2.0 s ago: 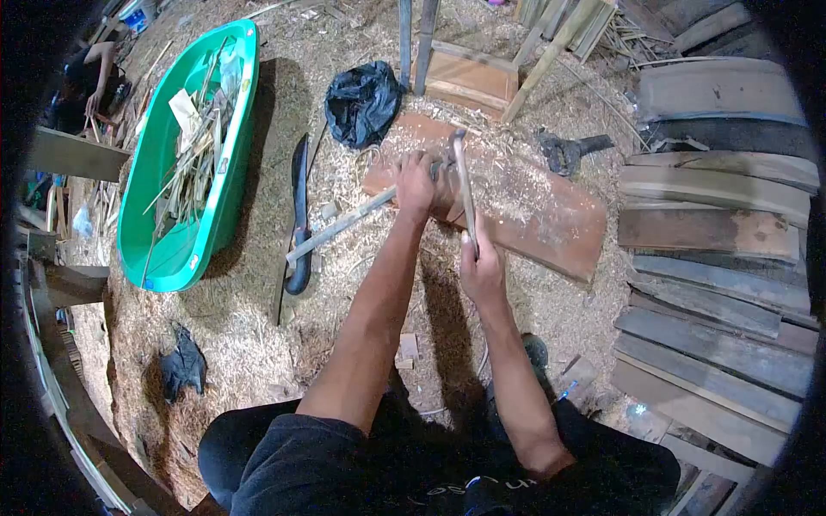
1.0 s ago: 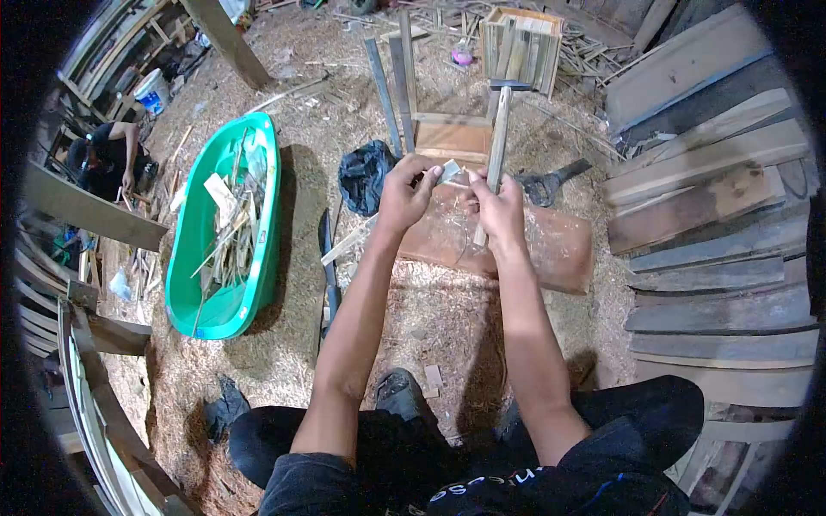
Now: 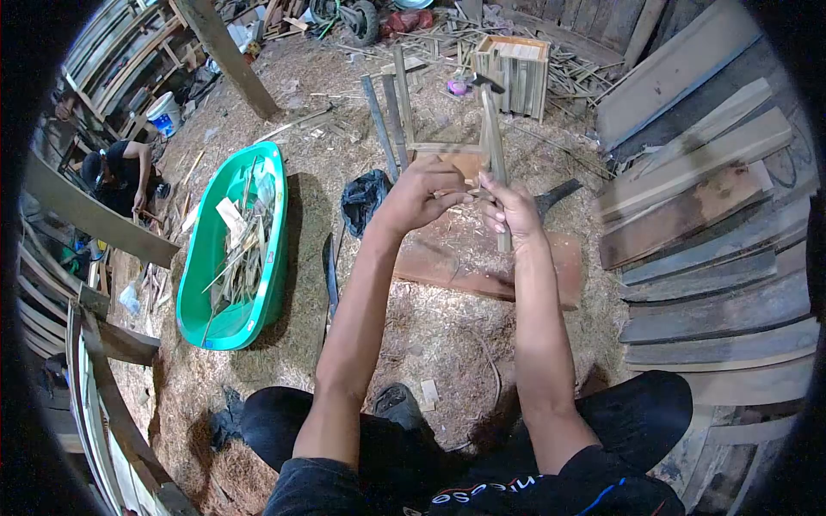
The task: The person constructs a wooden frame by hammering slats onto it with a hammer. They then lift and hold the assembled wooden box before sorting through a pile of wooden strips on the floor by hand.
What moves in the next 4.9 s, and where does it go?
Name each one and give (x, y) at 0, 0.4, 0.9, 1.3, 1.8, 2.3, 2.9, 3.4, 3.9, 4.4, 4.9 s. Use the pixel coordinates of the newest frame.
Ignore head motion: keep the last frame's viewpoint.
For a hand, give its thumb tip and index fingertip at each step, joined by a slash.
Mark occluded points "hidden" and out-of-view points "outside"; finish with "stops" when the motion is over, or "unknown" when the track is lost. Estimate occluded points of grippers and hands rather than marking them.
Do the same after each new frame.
wooden-handled hammer: (496, 152) (603, 117) (510, 89) (516, 77) (527, 46) (530, 69) (367, 126) (335, 193) (341, 222) (391, 194) (381, 218)
thin wooden slat: (445, 188) (539, 159) (498, 137) (506, 131) (520, 102) (504, 119) (516, 162) (476, 153) (426, 138) (399, 177) (388, 177)
wooden frame with slats: (439, 144) (439, 144) (443, 143) (449, 143) (445, 157) (435, 207) (435, 193) (429, 200) (429, 194) (427, 205) (429, 202)
left hand: (466, 204)/(463, 191) (363, 147)/(362, 146) (408, 139)/(397, 137) (415, 127)/(409, 132) (395, 95)/(387, 108) (384, 142)/(376, 149) (393, 175)/(375, 165) (391, 181)/(378, 171) (390, 207)/(393, 193) (386, 198)/(392, 203) (388, 200)/(395, 207)
right hand: (484, 174)/(479, 182) (569, 148)/(562, 147) (495, 108)/(495, 111) (499, 90)/(500, 91) (507, 55)/(511, 59) (504, 83)/(505, 88) (409, 157)/(408, 146) (394, 199)/(382, 187) (391, 214)/(384, 211) (413, 211)/(408, 201) (415, 227)/(413, 215)

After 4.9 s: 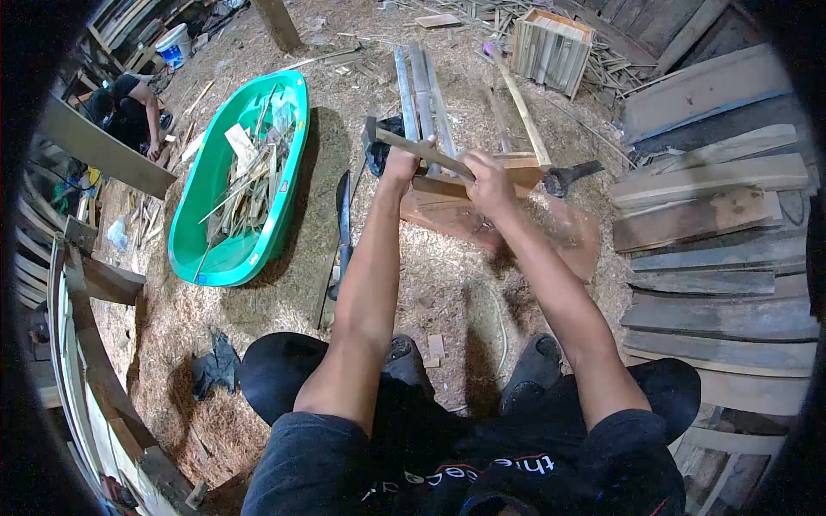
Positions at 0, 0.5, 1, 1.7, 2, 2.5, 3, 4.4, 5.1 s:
wooden-handled hammer: (426, 155) (440, 160) (451, 180) (478, 118) (476, 117) (488, 115) (477, 114) (469, 113) (470, 113)
thin wooden slat: (440, 114) (442, 107) (457, 101) (449, 95) (449, 92) (464, 101) (459, 111) (451, 113) (451, 110)
left hand: (429, 140)/(433, 148) (440, 121)/(424, 114) (460, 126)/(448, 120) (450, 113)/(439, 109) (448, 110)/(439, 110) (424, 135)/(422, 149) (430, 150)/(431, 157) (444, 172)/(440, 164) (444, 170)/(443, 161)
right hand: (460, 169)/(460, 157) (464, 180)/(463, 169) (468, 191)/(465, 177) (458, 140)/(459, 139) (456, 134)/(455, 134) (468, 131)/(467, 131) (461, 134)/(461, 135) stops

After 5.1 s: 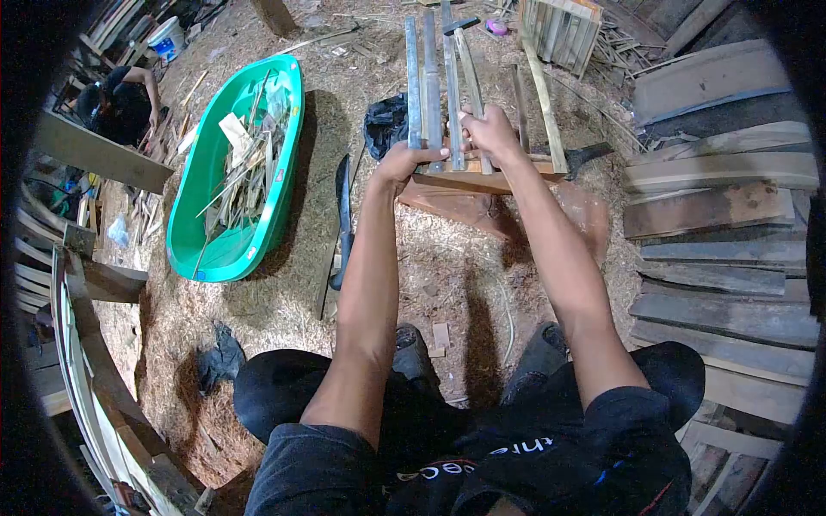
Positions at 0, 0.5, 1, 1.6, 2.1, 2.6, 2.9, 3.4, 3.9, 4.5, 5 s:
left hand: (447, 155)/(446, 145) (440, 123)/(435, 119) (450, 139)/(441, 129) (445, 136)/(445, 137) (451, 146)/(446, 139) (450, 147)/(447, 141) (449, 146)/(446, 143) (451, 145)/(447, 140) (425, 125)/(409, 119) (458, 143)/(445, 135) (448, 132)/(396, 100)

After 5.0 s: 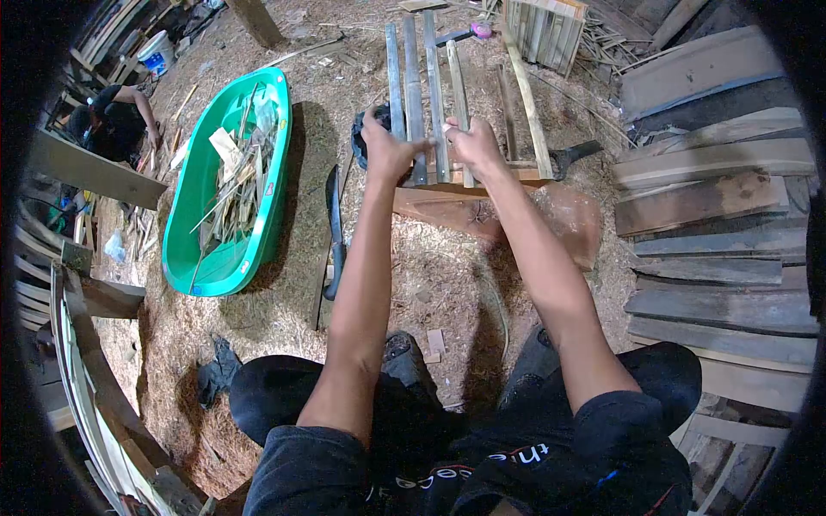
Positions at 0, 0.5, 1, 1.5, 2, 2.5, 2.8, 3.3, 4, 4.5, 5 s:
wooden-handled hammer: (461, 106) (458, 108) (467, 113) (456, 133) (450, 134) (451, 132) (452, 130) (452, 115) (450, 116) (455, 107) (479, 141)
left hand: (431, 140)/(379, 110) (437, 162)/(435, 154) (436, 163)/(435, 154) (434, 160)/(433, 153) (434, 156)/(433, 153) (411, 131)/(409, 133) (420, 139)/(417, 132) (394, 126)/(392, 130) (441, 163)/(438, 154) stops
right hand: (445, 128)/(447, 127) (444, 132)/(444, 128) (454, 133)/(457, 132) (442, 162)/(446, 161) (443, 162)/(448, 162) (443, 162)/(450, 159) (443, 158)/(450, 158) (441, 138)/(446, 137) (442, 141)/(446, 139) (455, 125)/(461, 134) (524, 177)/(516, 158)

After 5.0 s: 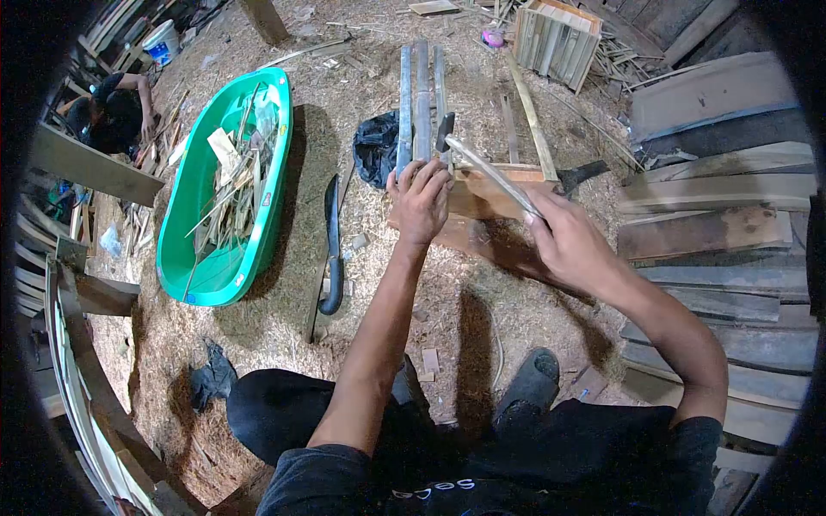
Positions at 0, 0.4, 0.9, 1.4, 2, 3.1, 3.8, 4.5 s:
wooden-handled hammer: (490, 174) (502, 184) (496, 176) (462, 70) (468, 190) (454, 172) (467, 207) (472, 201)
right hand: (535, 217)/(528, 194) (547, 232)/(543, 202) (545, 233)/(541, 201) (477, 131)/(479, 106) (480, 252)/(477, 261) (471, 229)/(463, 212) (484, 265)/(486, 239) (484, 264)/(480, 234)

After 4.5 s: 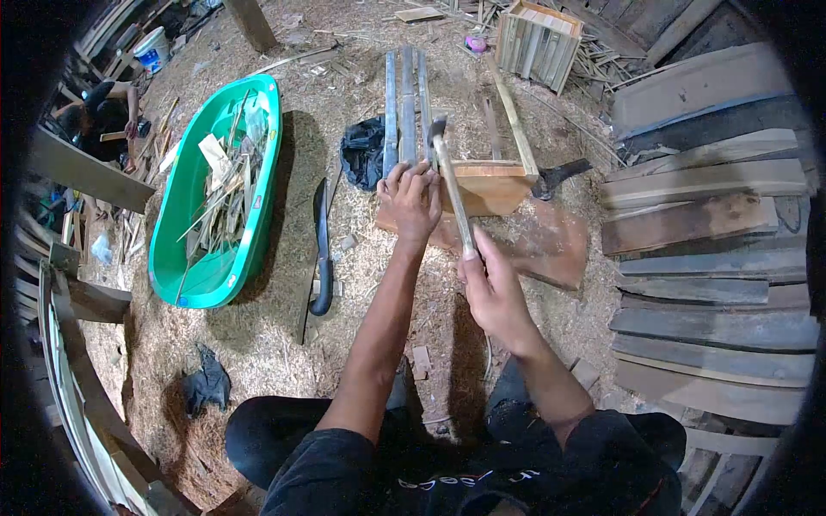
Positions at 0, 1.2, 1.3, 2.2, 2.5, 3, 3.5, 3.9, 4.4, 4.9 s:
wooden-handled hammer: (454, 193) (458, 201) (456, 192) (455, 203) (454, 204) (454, 203) (455, 194) (457, 189) (485, 171) (557, 166)
left hand: (436, 181)/(432, 177) (434, 186)/(431, 174) (435, 183)/(432, 176) (437, 180)/(433, 176) (435, 179)/(432, 176) (436, 179)/(432, 177) (435, 183)/(431, 175) (435, 181)/(431, 175) (416, 174)/(414, 167) (393, 147)/(402, 152)
right hand: (468, 252)/(463, 224) (473, 257)/(467, 229) (477, 257)/(470, 226) (470, 254)/(464, 228) (472, 258)/(467, 232) (476, 250)/(470, 222) (476, 251)/(473, 225) (479, 251)/(474, 226) (474, 210)/(478, 205) (533, 177)/(542, 178)

